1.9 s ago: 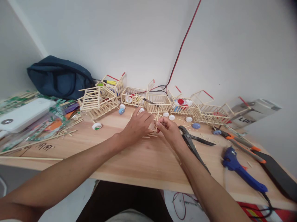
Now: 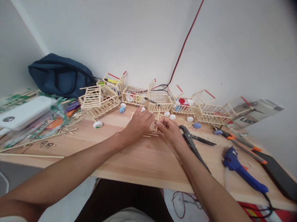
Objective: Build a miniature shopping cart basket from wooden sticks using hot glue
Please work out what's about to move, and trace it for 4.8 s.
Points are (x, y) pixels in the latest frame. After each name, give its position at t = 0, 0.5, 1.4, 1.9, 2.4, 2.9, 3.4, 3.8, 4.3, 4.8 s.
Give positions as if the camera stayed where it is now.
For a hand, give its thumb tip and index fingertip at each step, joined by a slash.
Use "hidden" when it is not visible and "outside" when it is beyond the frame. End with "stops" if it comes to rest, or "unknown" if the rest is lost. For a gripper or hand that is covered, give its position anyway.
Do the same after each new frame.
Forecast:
right hand: (156, 122)/(159, 126) (162, 118)/(159, 124) (155, 122)/(157, 126) (155, 123)/(158, 128) (159, 121)/(156, 126) stops

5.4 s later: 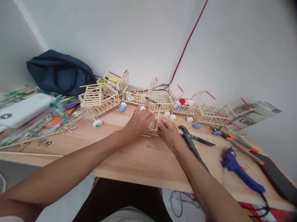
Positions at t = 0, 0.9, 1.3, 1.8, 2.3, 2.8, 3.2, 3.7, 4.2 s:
left hand: (154, 128)/(155, 119) (153, 128)/(154, 119) (153, 127)/(155, 120) (156, 133)/(156, 117) (156, 123)/(153, 118) (156, 122)/(155, 125) (152, 120)/(154, 125) stops

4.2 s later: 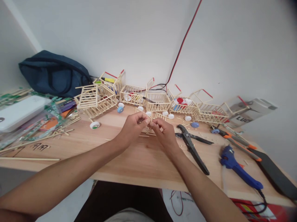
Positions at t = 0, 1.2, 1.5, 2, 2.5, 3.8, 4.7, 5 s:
ladder-shaped wooden stick panel: (148, 126) (147, 126) (147, 128) (145, 120) (146, 119) (149, 123) (144, 122) (144, 121)
left hand: (151, 120)/(150, 124) (152, 119)/(150, 125) (150, 122)/(149, 126) (147, 122)/(141, 124) (138, 109)/(135, 116) (151, 134)/(152, 120) (147, 125)/(144, 113) (149, 123)/(143, 112)
right hand: (151, 123)/(151, 129) (152, 124)/(152, 130) (150, 124)/(151, 130) (151, 124)/(151, 130) (155, 123)/(153, 129) (158, 120)/(158, 129) (163, 117)/(161, 125) (150, 124)/(150, 127)

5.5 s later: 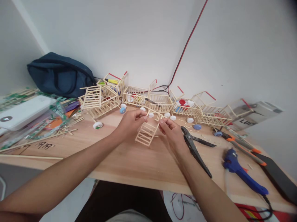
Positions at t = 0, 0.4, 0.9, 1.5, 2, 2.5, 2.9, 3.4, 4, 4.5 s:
ladder-shaped wooden stick panel: (147, 131) (147, 130) (148, 127) (151, 121) (144, 120) (148, 115) (151, 119) (156, 121) (155, 118) (146, 115)
left hand: (149, 118)/(149, 118) (148, 118)/(145, 121) (147, 114)/(145, 116) (150, 117)/(150, 119) (151, 117)/(152, 116) (148, 115)/(146, 115) (152, 119)/(149, 118) (158, 124)/(154, 123) (155, 122)/(153, 124) (145, 114)/(143, 116)
right hand: (160, 121)/(160, 126) (159, 122)/(157, 126) (155, 126)/(154, 129) (161, 120)/(155, 123) (152, 126)/(152, 132) (156, 123)/(154, 126) (158, 123)/(158, 117) (158, 123)/(157, 125) (160, 124)/(157, 126) (207, 115)/(203, 123)

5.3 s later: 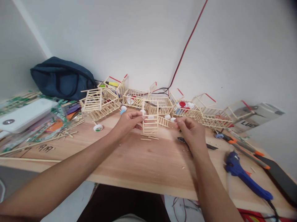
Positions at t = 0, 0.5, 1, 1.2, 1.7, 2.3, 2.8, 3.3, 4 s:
ladder-shaped wooden stick panel: (150, 120) (155, 126) (143, 107) (143, 111) (143, 115) (149, 131) (150, 134) (148, 136) (149, 132)
short wooden stick: hidden hidden (151, 137) (151, 137) (150, 138) (160, 123) (153, 126) (152, 127) (156, 123)
left hand: (147, 118)/(146, 119) (152, 123)/(150, 126) (139, 106)/(138, 108) (141, 108)/(139, 111) (143, 113)/(139, 115) (148, 125)/(147, 128) (151, 128)/(149, 129) (150, 126)/(149, 130) (150, 124)/(148, 128)
right hand: (178, 119)/(176, 124) (163, 124)/(162, 130) (157, 131)/(155, 129) (155, 135)/(154, 136) (158, 138)/(156, 141) (166, 126)/(165, 126) (157, 127)/(157, 129) (156, 128)/(155, 129) (163, 124)/(159, 124)

